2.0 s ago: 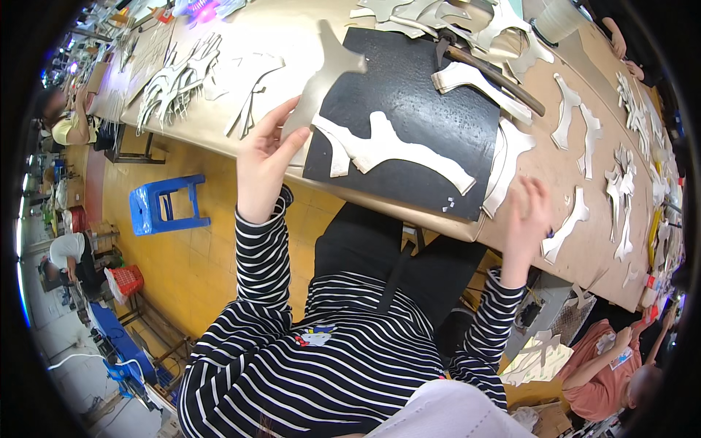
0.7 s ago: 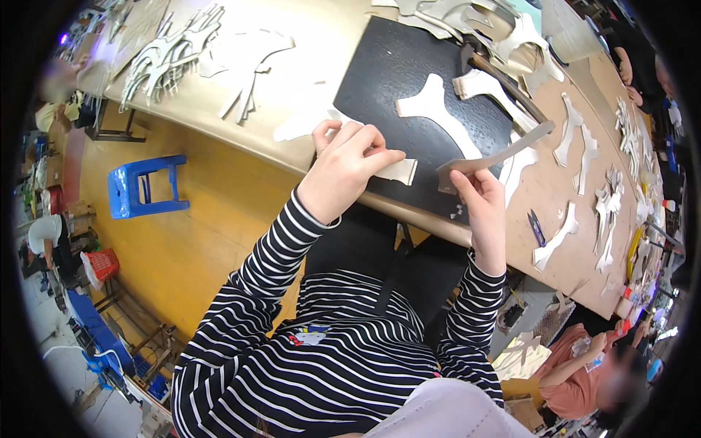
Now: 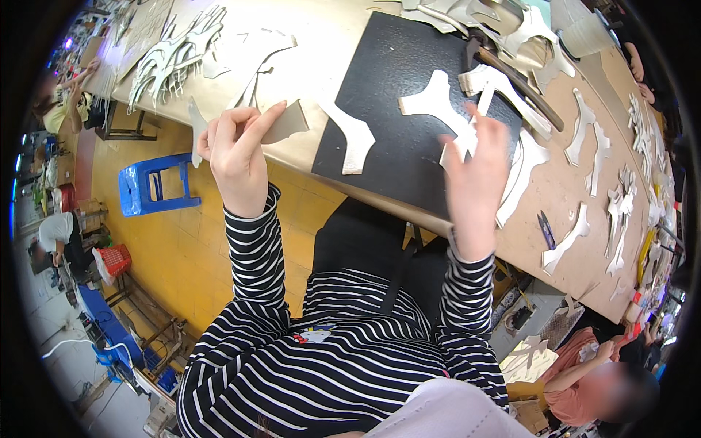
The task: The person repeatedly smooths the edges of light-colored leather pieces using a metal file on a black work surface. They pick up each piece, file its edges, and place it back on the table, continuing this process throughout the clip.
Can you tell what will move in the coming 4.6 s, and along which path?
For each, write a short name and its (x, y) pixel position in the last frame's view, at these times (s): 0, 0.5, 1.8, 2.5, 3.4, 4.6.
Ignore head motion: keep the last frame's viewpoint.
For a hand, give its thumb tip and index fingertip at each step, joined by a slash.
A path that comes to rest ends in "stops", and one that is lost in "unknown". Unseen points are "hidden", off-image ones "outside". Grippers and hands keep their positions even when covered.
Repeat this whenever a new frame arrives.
large Y-shaped leather piece: (272, 124) (278, 124) (337, 108) stops
leather piece with thin strap: (356, 134) (408, 141) (412, 155) (405, 155) (403, 153) (403, 149)
left hand: (263, 129)/(282, 105) (324, 137)/(349, 124) (388, 148)/(394, 133) (387, 151)/(394, 135) (385, 153)/(393, 135) (389, 157)/(393, 137)
right hand: (436, 146)/(455, 118) (419, 144)/(426, 144) (425, 165)/(431, 156) (424, 163)/(431, 150) (423, 159)/(429, 150) (422, 157)/(428, 149)

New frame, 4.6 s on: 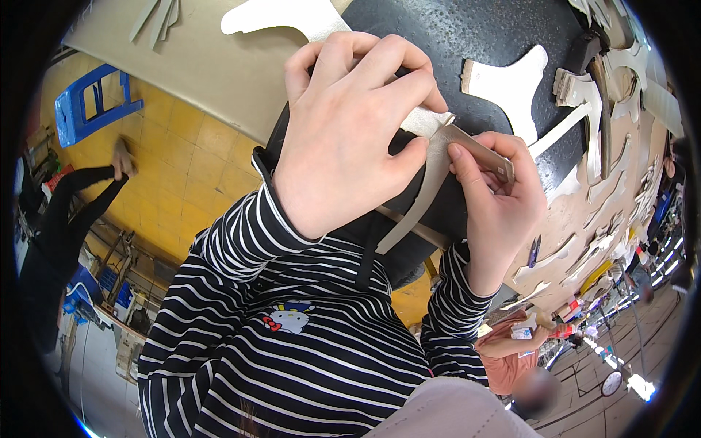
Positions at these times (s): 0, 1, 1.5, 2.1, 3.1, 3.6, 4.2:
large Y-shaped leather piece: (334, 26) (330, 28) (328, 28) (326, 27) (344, 47) (337, 46) (329, 41)
leather piece with thin strap: (440, 146) (444, 146) (445, 144) (443, 144) (455, 135) (456, 139) (454, 140)
wooden-handled hammer: (600, 93) (600, 93) (600, 93) (600, 93) (597, 78) (630, 228) (590, 237)
left hand: (407, 137)/(427, 112) (411, 135)/(428, 114) (408, 135)/(428, 114) (408, 133)/(428, 115) (413, 121)/(451, 89) (387, 107)/(429, 39) (373, 94)/(406, 20)
right hand: (453, 148)/(468, 142) (457, 134)/(469, 125) (462, 128)/(468, 125) (459, 122)/(467, 120) (599, 103)/(606, 84) (587, 238)/(608, 204) (543, 248)/(578, 227)

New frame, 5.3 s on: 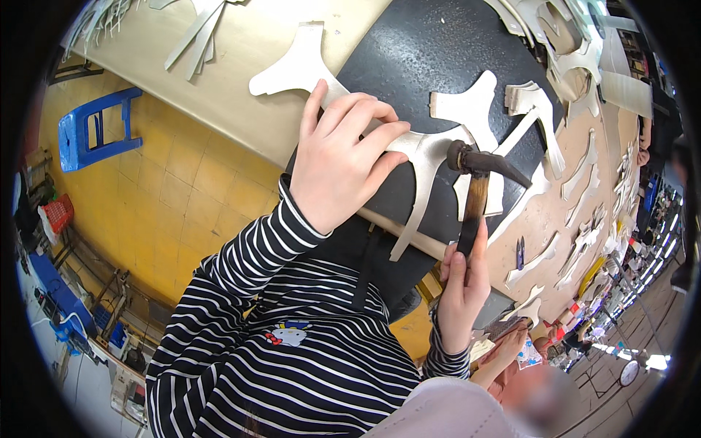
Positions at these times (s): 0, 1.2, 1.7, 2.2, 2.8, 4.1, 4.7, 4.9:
large Y-shaped leather piece: (332, 90) (459, 301) (468, 299) hidden outside outside hidden hidden
large Y-shaped leather piece: (479, 126) (479, 126) (479, 126) (479, 126) (472, 127) (467, 129) (425, 124) (425, 124)
leather piece with thin strap: (429, 153) (489, 267) (490, 262) (619, 38) hidden hidden hidden hidden
leather piece with thin strap: (469, 184) (469, 184) (469, 184) (469, 184) (469, 184) (476, 164) (506, 238) (499, 258)
wooden-handled hammer: (475, 197) (528, 186) (528, 186) (529, 181) (513, 162) (526, 238) stops
left hand: (396, 156)/(401, 129) (464, 286)/(462, 266) (462, 286)/(468, 257) unknown
right hand: (454, 255)/(480, 221) (494, 272)/(463, 258) (482, 270)/(473, 237) (505, 253)/(514, 237) (512, 206)/(527, 194) (448, 178)/(488, 155) (491, 236)/(498, 215) (491, 252)/(499, 236)

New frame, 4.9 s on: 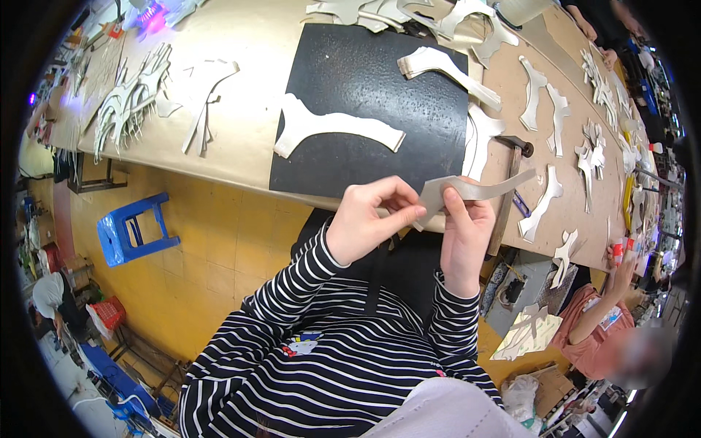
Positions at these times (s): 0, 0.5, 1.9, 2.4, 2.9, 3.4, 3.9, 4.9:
large Y-shaped leather piece: (337, 123) (321, 123) (324, 122) stops
leather piece with thin strap: (447, 186) (418, 154) (407, 152) (405, 151) (403, 151) (403, 150) (403, 149) (404, 144)
left hand: (418, 215)/(414, 205) (386, 148)/(390, 133) (386, 153)/(392, 136) (384, 159)/(392, 135) (385, 159)/(391, 137) (385, 159)/(392, 138) (386, 156)/(392, 138) (389, 154)/(393, 140)
right hand: (447, 190)/(452, 176) (417, 163)/(423, 152) (417, 163)/(425, 153) (415, 162)/(423, 153) (413, 163)/(421, 154) (414, 161)/(421, 152) (413, 160)/(421, 151) (414, 154)/(421, 148)

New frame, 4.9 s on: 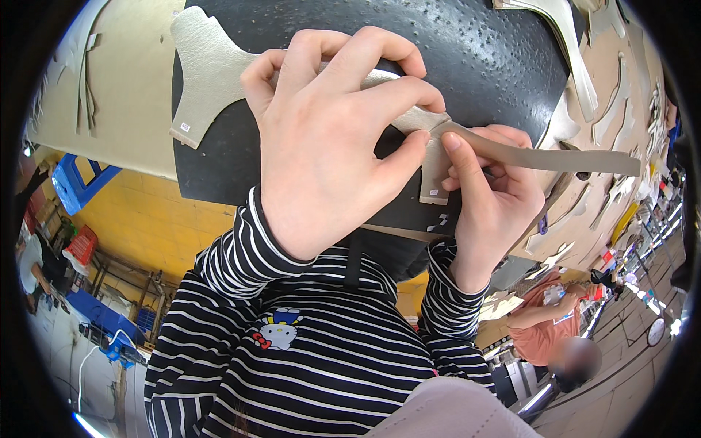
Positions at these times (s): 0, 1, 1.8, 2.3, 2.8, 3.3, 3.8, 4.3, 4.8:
large Y-shaped leather piece: (263, 68) (259, 76) (300, 65) (299, 57) (306, 68) (309, 68) (293, 54) (430, 38) hidden
leather piece with thin strap: (442, 137) (444, 139) (447, 129) (451, 126) (446, 142) (446, 136) (454, 115) (543, 68) hidden
wooden-handled hammer: (553, 195) (553, 195) (553, 195) (551, 184) (470, 167) (511, 211) (531, 205) (560, 179) (540, 209)
left hand: (403, 133)/(419, 110) (403, 139)/(417, 117) (399, 134)/(417, 121) (416, 135)/(443, 89) (349, 76)/(366, 40) (347, 76)/(362, 40) (373, 89)/(395, 50) (383, 30)/outside unknown
right hand: (448, 139)/(461, 132) (449, 136)/(459, 132) (442, 100)/(500, 91) (537, 190)/(559, 183) (471, 207)/(491, 160) (489, 247)/(522, 212) (491, 220)/(534, 180) (544, 188)/(563, 171) (522, 221)/(545, 211)

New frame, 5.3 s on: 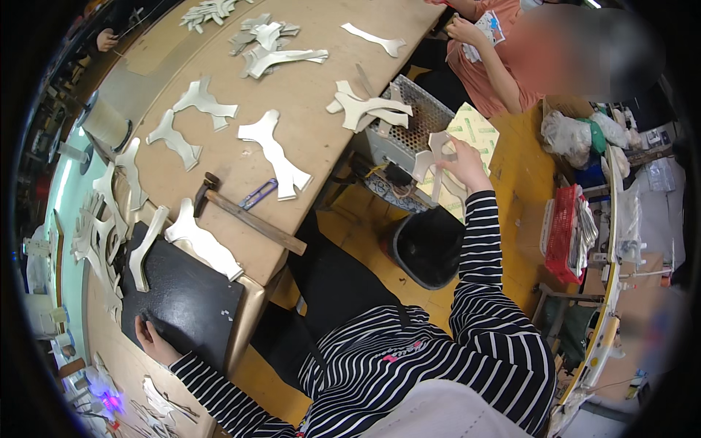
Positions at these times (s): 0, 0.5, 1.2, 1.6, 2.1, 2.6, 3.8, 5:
purple thread snips: (259, 194) (259, 194) (259, 194) (259, 194) (279, 178) (250, 182) (188, 286) (230, 309)
pair of wide leather pieces: (444, 175) (440, 197) (381, 196) (195, 339) (197, 368) (207, 371) (212, 291) (280, 331)
pair of thin-strapped leather pieces: (436, 153) (431, 158) (351, 148) (138, 350) (162, 336) (165, 340) (123, 351) (133, 351)
left hand: (145, 322)/(137, 316) (149, 320)/(142, 314) (170, 327)/(162, 317) (178, 339)/(176, 327) (179, 339)/(164, 332) (187, 338)/(173, 335) (142, 359)/(122, 363) (235, 327)/(244, 317)
right hand: (437, 163)/(451, 136) (433, 184)/(446, 175) (380, 193)/(383, 165) (213, 342)/(186, 312) (289, 174)/(283, 166) (246, 177)/(248, 172) (189, 286)/(193, 286) (237, 300)/(222, 283)

